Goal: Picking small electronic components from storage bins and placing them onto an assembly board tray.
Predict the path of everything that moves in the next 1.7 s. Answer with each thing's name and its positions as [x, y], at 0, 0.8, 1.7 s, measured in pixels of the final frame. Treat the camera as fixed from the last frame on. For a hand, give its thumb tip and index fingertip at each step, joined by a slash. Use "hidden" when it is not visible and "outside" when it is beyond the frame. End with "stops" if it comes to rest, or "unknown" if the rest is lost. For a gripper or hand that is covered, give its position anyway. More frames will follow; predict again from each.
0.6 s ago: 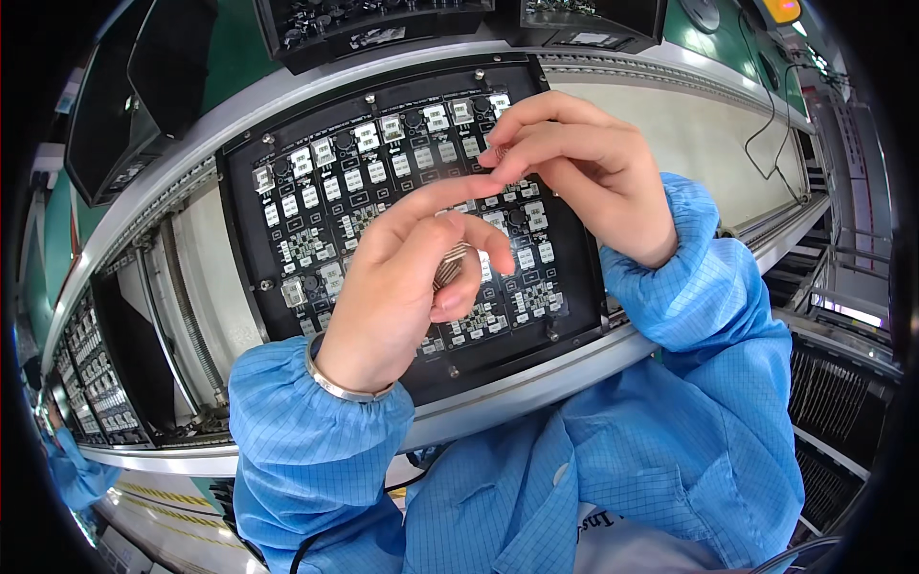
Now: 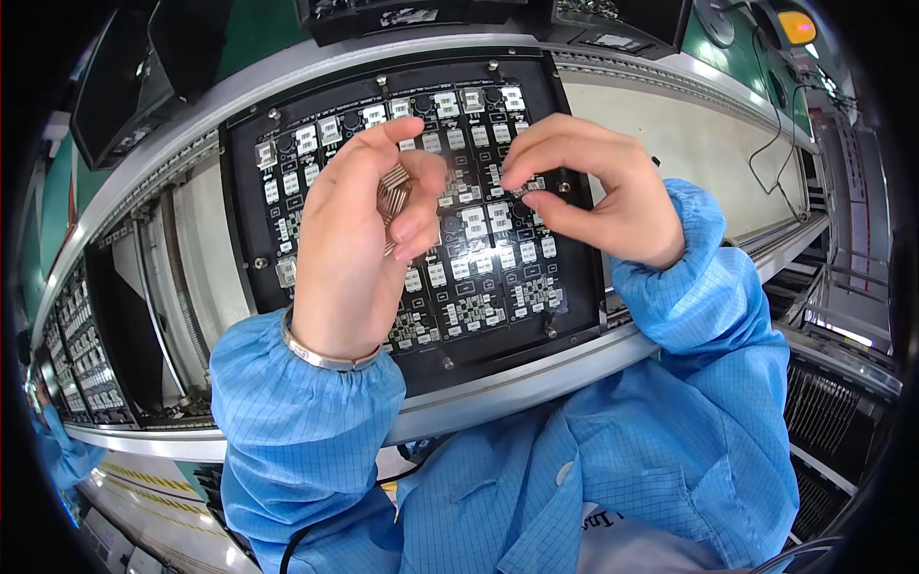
bunch of small silver metal connectors: [393, 194] [409, 187] [160, 130]
left hand: [383, 144]/[415, 129] [400, 138]/[428, 122] [132, 66]/[179, 29]
right hand: [535, 199]/[512, 183] [507, 228]/[469, 204] [529, 236]/[519, 204]

